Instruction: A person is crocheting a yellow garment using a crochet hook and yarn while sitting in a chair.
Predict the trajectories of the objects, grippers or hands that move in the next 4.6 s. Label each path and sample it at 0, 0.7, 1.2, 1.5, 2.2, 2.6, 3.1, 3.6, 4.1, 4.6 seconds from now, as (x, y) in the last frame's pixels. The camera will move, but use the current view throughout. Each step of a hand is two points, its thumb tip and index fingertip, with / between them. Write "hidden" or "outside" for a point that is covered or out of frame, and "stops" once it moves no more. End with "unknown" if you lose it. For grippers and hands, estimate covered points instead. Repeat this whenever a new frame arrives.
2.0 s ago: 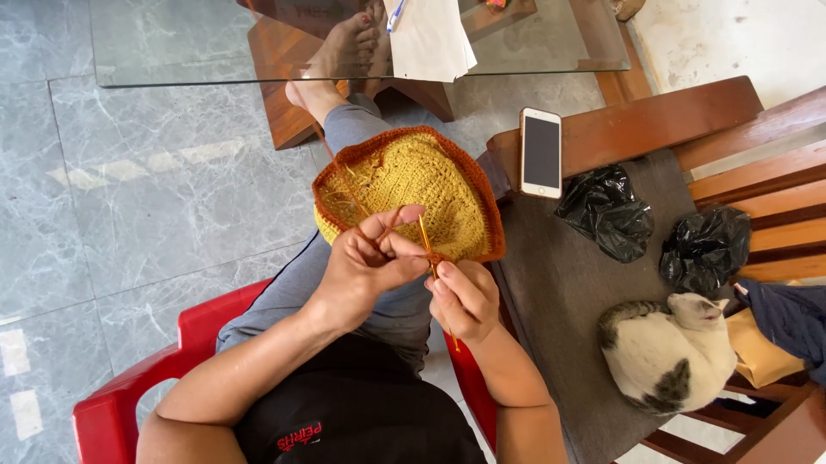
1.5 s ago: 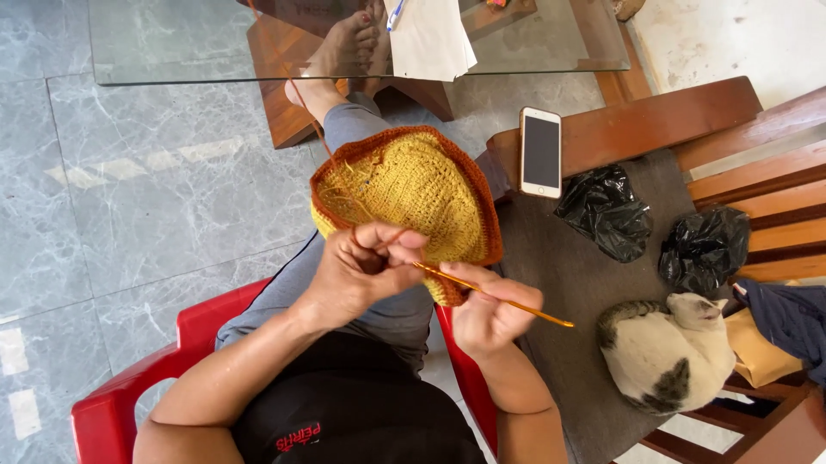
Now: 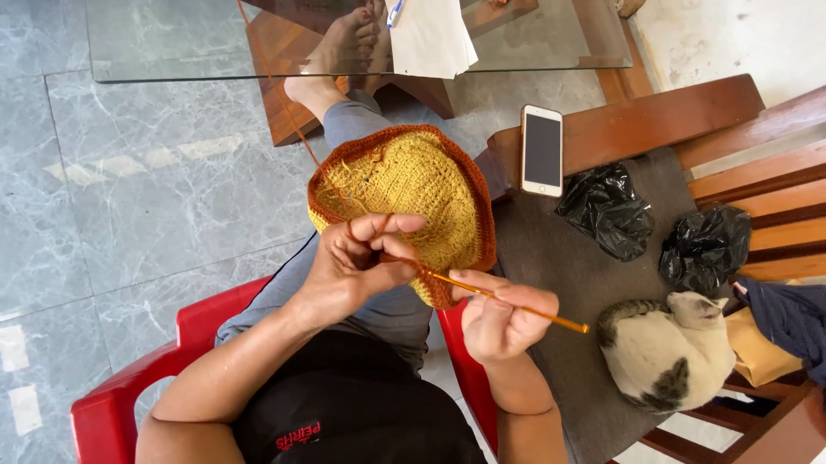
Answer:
yellow crocheted piece with orange trim: (407, 196) (411, 195) (405, 194) (408, 195) (407, 194) (407, 195) (409, 198) (409, 200) (429, 315) (377, 229)
gold crochet hook: (501, 298) (475, 287) (509, 279) (493, 262) (505, 268) (504, 258) (486, 284) (461, 311) (484, 98) (371, 73)
orange yarn strand: (307, 144) (331, 143) (317, 142) (325, 141) (327, 140) (322, 140) (313, 138) (297, 129) (307, 93) (271, 22)
left hand: (414, 270)/(418, 214) (431, 281)/(437, 218) (419, 276)/(424, 243) (433, 282)/(439, 222) (434, 288)/(425, 196) (414, 275)/(427, 213) (432, 277)/(428, 276) (408, 301)/(409, 301) (426, 120)/(427, 132) (329, 100)/(334, 109)
right hand: (505, 299)/(505, 297) (468, 282)/(471, 286) (511, 278)/(509, 273) (490, 262)/(485, 259) (506, 269)/(502, 263) (511, 260)/(507, 256) (465, 277)/(465, 280) (461, 283)/(446, 265) (456, 216)/(438, 189) (454, 243)/(441, 224)

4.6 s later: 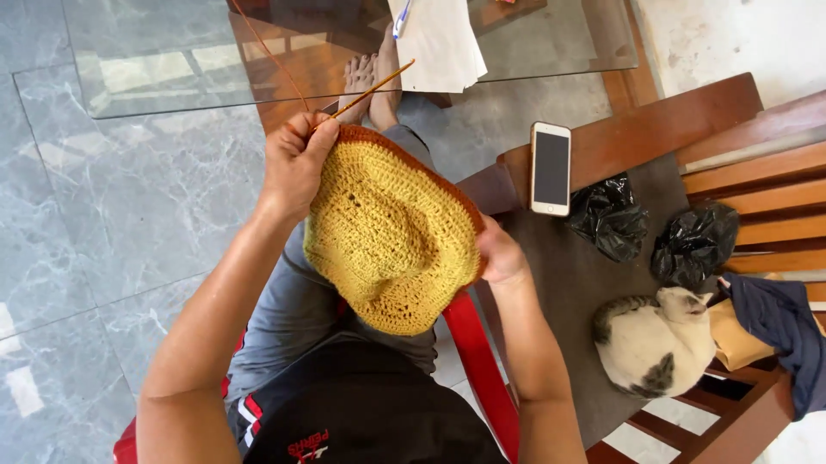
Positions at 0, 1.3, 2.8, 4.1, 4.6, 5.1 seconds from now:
yellow crocheted piece with orange trim: (391, 232) (415, 297) (410, 353) (401, 335) stops
gold crochet hook: (369, 92) (470, 336) (472, 330) (462, 369) (451, 339) (467, 331)
orange yarn strand: (274, 58) (337, 215) (313, 216) stops
left hand: (334, 121)/(339, 128) (430, 330)/(430, 332) (410, 352)/(417, 287) (397, 332)/(400, 293) (408, 340)/(409, 306) (364, 376)/(397, 304)
right hand: (462, 234)/(447, 219) (458, 343)/(446, 307) (452, 328)/(451, 325) (437, 351)/(439, 350) (425, 331)/(427, 330) (440, 334)/(441, 327)

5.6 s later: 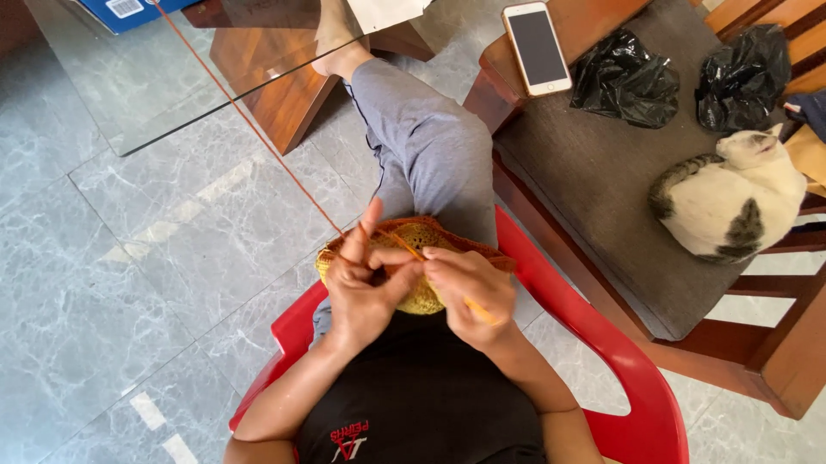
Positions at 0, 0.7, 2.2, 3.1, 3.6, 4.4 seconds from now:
gold crochet hook: (452, 284) (493, 274) (487, 257) (503, 279) (459, 269) (487, 297)
left hand: (421, 268)/(372, 203) (412, 280)/(398, 222) (395, 268)/(372, 279) (394, 351)/(414, 253) (431, 295)/(410, 218) (414, 275)/(403, 235)
right hand: (434, 278)/(427, 266) (489, 274)/(478, 272) (486, 255)/(478, 258) (500, 280)/(495, 278) (461, 271)/(464, 267) (470, 285)/(467, 277)

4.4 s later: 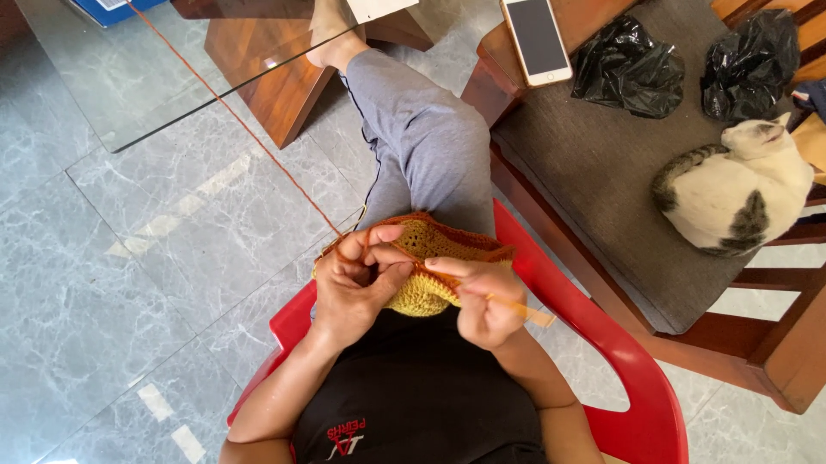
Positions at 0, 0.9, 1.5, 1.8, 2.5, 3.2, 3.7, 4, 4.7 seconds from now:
gold crochet hook: (484, 295) (492, 267) (487, 249) (444, 297) (497, 277) (488, 262) (438, 289) (473, 287) (476, 283)
left hand: (411, 272)/(399, 232) (414, 279)/(408, 240) (366, 329)/(401, 260) (422, 280)/(381, 206) (406, 285)/(399, 238) (375, 335)/(391, 246) (428, 293)/(377, 212) (406, 291)/(388, 208) (424, 295)/(406, 217)
right hand: (467, 283)/(464, 275) (484, 266)/(483, 270) (474, 261)/(475, 257) (437, 295)/(435, 294) (490, 274)/(485, 271) (487, 262)/(487, 261) (428, 283)/(432, 291) (467, 284)/(467, 282) (459, 275)/(466, 272)

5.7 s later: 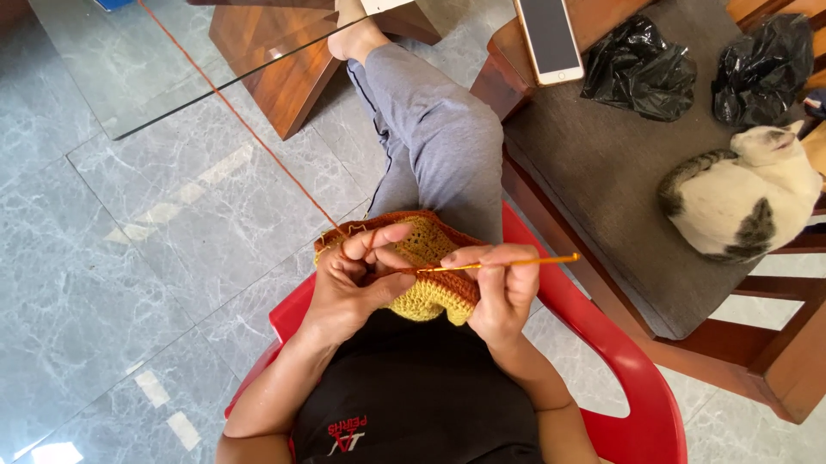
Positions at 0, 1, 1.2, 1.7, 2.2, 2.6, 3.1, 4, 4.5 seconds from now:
gold crochet hook: (497, 264) (468, 274) (487, 256) (479, 279) (441, 286) (501, 285) (443, 285) (459, 284) (488, 252)
orange yarn strand: (274, 155) (280, 150) (273, 152) (287, 152) (289, 150) (296, 151) stops
left hand: (414, 284)/(405, 227) (426, 289)/(421, 261) (410, 287)/(409, 270) (435, 319)/(371, 190) (430, 287)/(365, 192) (412, 288)/(384, 196) (429, 291)/(389, 198) (429, 287)/(400, 205) (411, 289)/(409, 223)
right hand: (498, 262)/(491, 261) (458, 269)/(458, 270) (482, 257)/(481, 255) (478, 278)/(476, 276) (440, 290)/(435, 291) (496, 281)/(492, 280) (432, 281)/(436, 291) (448, 276)/(450, 279) (482, 252)/(474, 252)

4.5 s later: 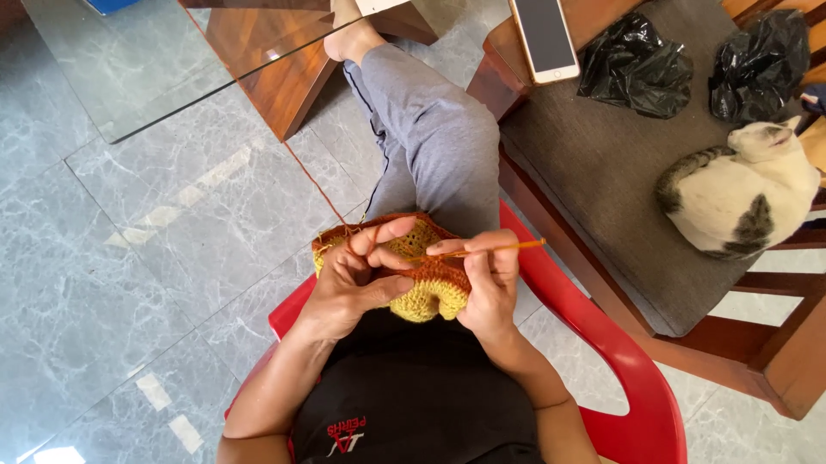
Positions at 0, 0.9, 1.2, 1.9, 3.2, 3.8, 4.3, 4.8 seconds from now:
gold crochet hook: (485, 250) (453, 306) (436, 286) (468, 270) (437, 276) (445, 279) (468, 274) (470, 277)
left hand: (409, 288)/(406, 222) (417, 280)/(398, 221) (417, 275)/(397, 206) (426, 288)/(424, 244) (420, 288)/(354, 186) (422, 287)/(353, 196) (410, 285)/(372, 199) (424, 288)/(401, 210)
right hand: (480, 251)/(472, 251) (442, 301)/(440, 294) (431, 279)/(428, 288) (463, 264)/(462, 269) (432, 277)/(436, 277) (436, 277)/(436, 278) (462, 268)/(457, 270) (465, 273)/(466, 274)

